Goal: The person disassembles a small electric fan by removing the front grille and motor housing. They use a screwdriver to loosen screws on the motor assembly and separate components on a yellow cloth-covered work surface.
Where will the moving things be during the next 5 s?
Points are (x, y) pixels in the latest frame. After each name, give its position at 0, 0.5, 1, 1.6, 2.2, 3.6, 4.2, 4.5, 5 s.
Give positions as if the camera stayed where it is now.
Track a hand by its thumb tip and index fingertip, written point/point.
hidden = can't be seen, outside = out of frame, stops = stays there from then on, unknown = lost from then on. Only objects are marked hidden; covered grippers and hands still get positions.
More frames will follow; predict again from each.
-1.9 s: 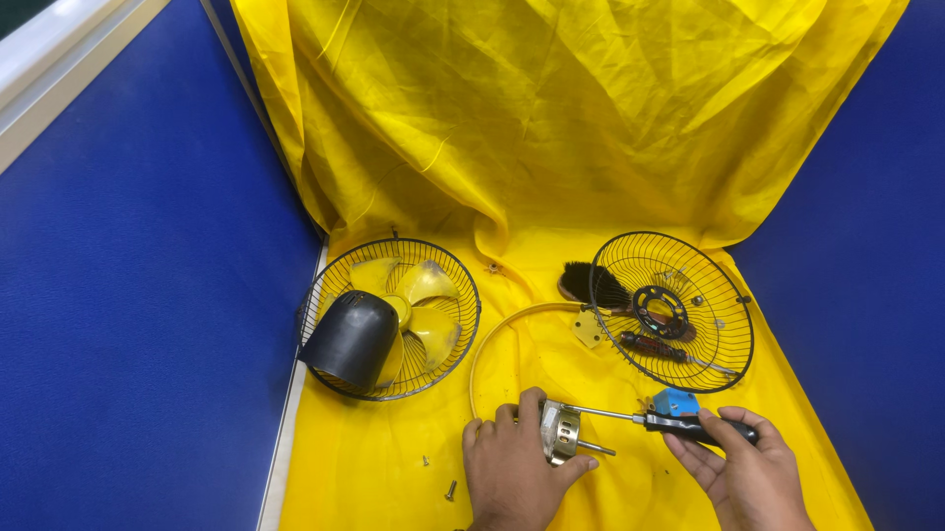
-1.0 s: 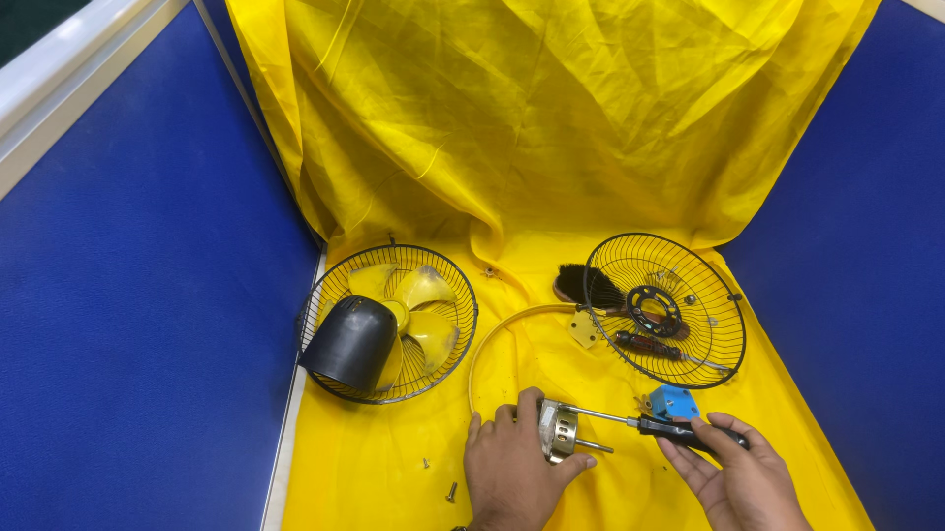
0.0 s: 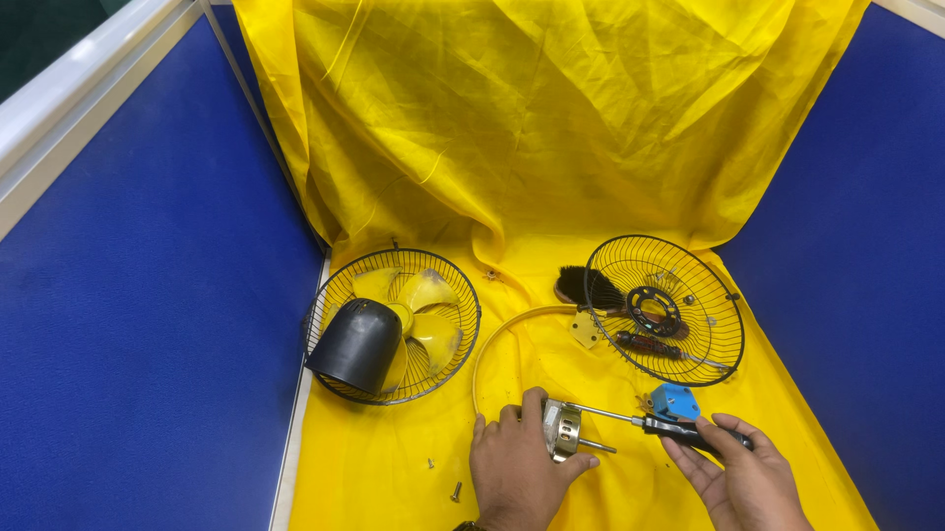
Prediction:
right hand: (709, 424)/(713, 419) (714, 417)/(712, 415) (724, 419)/(705, 414) (719, 422)/(703, 414) (712, 407)/(700, 424) (697, 410)/(689, 416) (699, 415)/(691, 417) (690, 419)/(683, 409) (706, 404)/(692, 414)

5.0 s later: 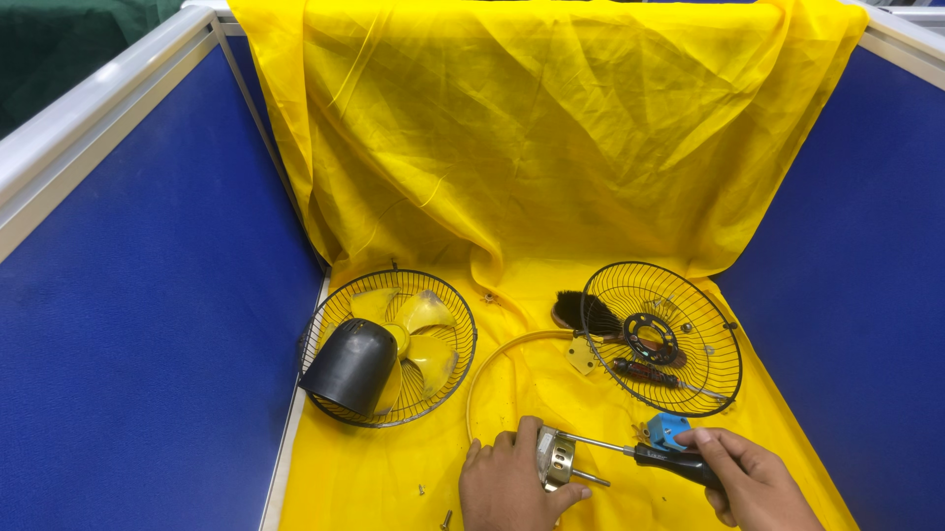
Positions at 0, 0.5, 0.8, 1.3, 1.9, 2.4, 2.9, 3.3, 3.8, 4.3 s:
black-handled screwdriver: (653, 456) (654, 456) (653, 449) (655, 453) (654, 452) (653, 454) (654, 447) (655, 446) (651, 435) (651, 437)
right hand: (697, 435)/(684, 445) (686, 454)/(691, 453) (693, 445)/(696, 442) (680, 451)/(679, 437) (680, 457)/(682, 444) (687, 451)/(684, 453) (696, 434)/(688, 436) (680, 453)/(689, 443) (680, 426)/(680, 427) (686, 414)/(674, 420)

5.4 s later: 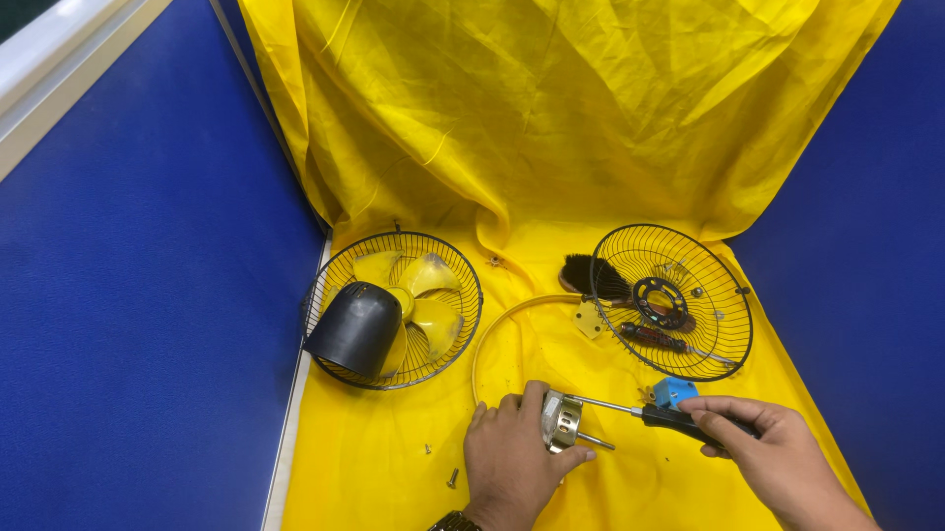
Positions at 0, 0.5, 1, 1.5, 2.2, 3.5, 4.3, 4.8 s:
right hand: (706, 418)/(691, 411) (700, 416)/(691, 413) (699, 415)/(691, 416) (701, 416)/(688, 412) (684, 403)/(680, 416) (674, 411)/(674, 418) (677, 414)/(677, 404) (692, 392)/(673, 399)

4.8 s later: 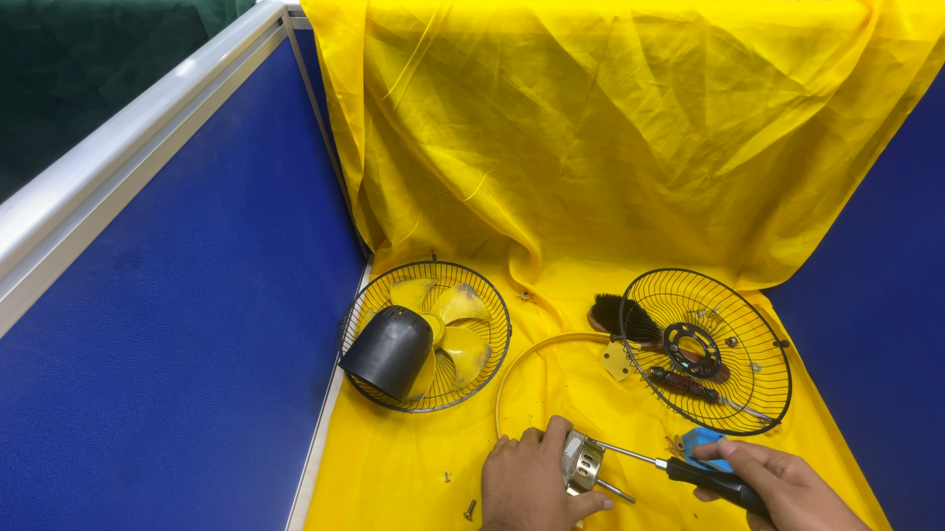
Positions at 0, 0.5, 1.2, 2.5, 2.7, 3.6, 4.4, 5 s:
black-handled screwdriver: (685, 472) (686, 470) (687, 471) (685, 470) (687, 462) (686, 465) (697, 490) (695, 478)
right hand: (726, 449)/(706, 455) (721, 456)/(709, 457) (715, 460)/(705, 460) (712, 465)/(709, 457) (716, 476)/(713, 446) (715, 467)/(719, 457) (734, 489)/(737, 492) (733, 479)/(731, 485)

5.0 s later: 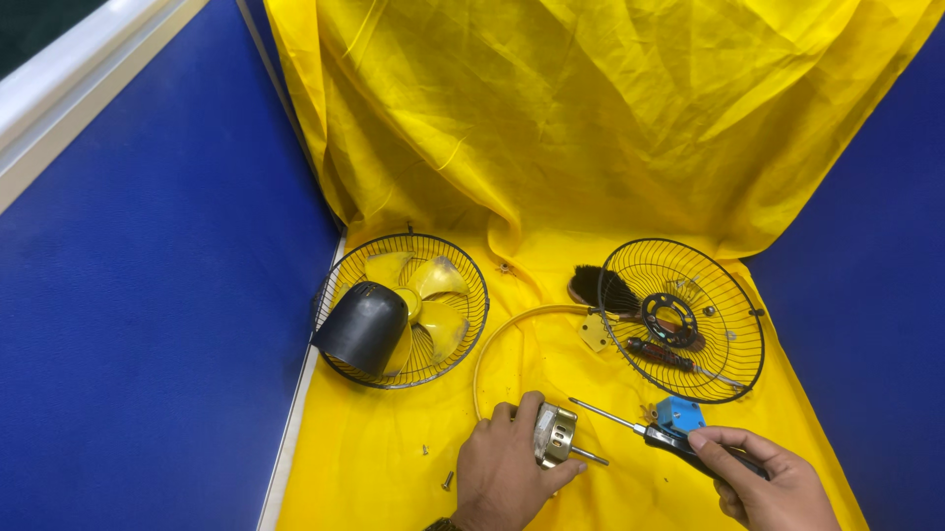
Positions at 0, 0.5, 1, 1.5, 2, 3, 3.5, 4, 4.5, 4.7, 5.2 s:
black-handled screwdriver: (664, 440) (659, 424) (666, 421) (646, 428) (651, 429) (643, 440) stops
right hand: (700, 440)/(698, 445) (697, 420)/(694, 422) (717, 422)/(699, 418) (694, 434)/(680, 427) (697, 428)/(686, 426) (685, 432)/(675, 438) (687, 433)/(678, 439) (689, 435)/(680, 437) (690, 432)/(677, 432) (690, 432)/(676, 430) (681, 445)/(668, 434)

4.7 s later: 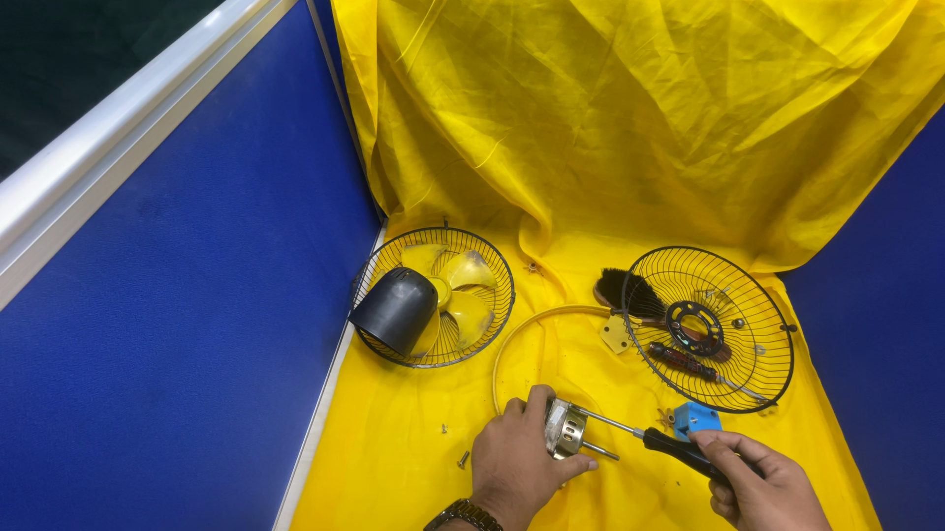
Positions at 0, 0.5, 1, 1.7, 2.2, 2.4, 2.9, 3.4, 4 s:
right hand: (709, 445)/(695, 443) (698, 458)/(686, 446) (678, 480)/(677, 454) (692, 434)/(685, 424) (701, 429)/(686, 425) (691, 427)/(687, 427) (691, 427)/(688, 414) (676, 446)/(683, 423) (678, 452)/(684, 417)

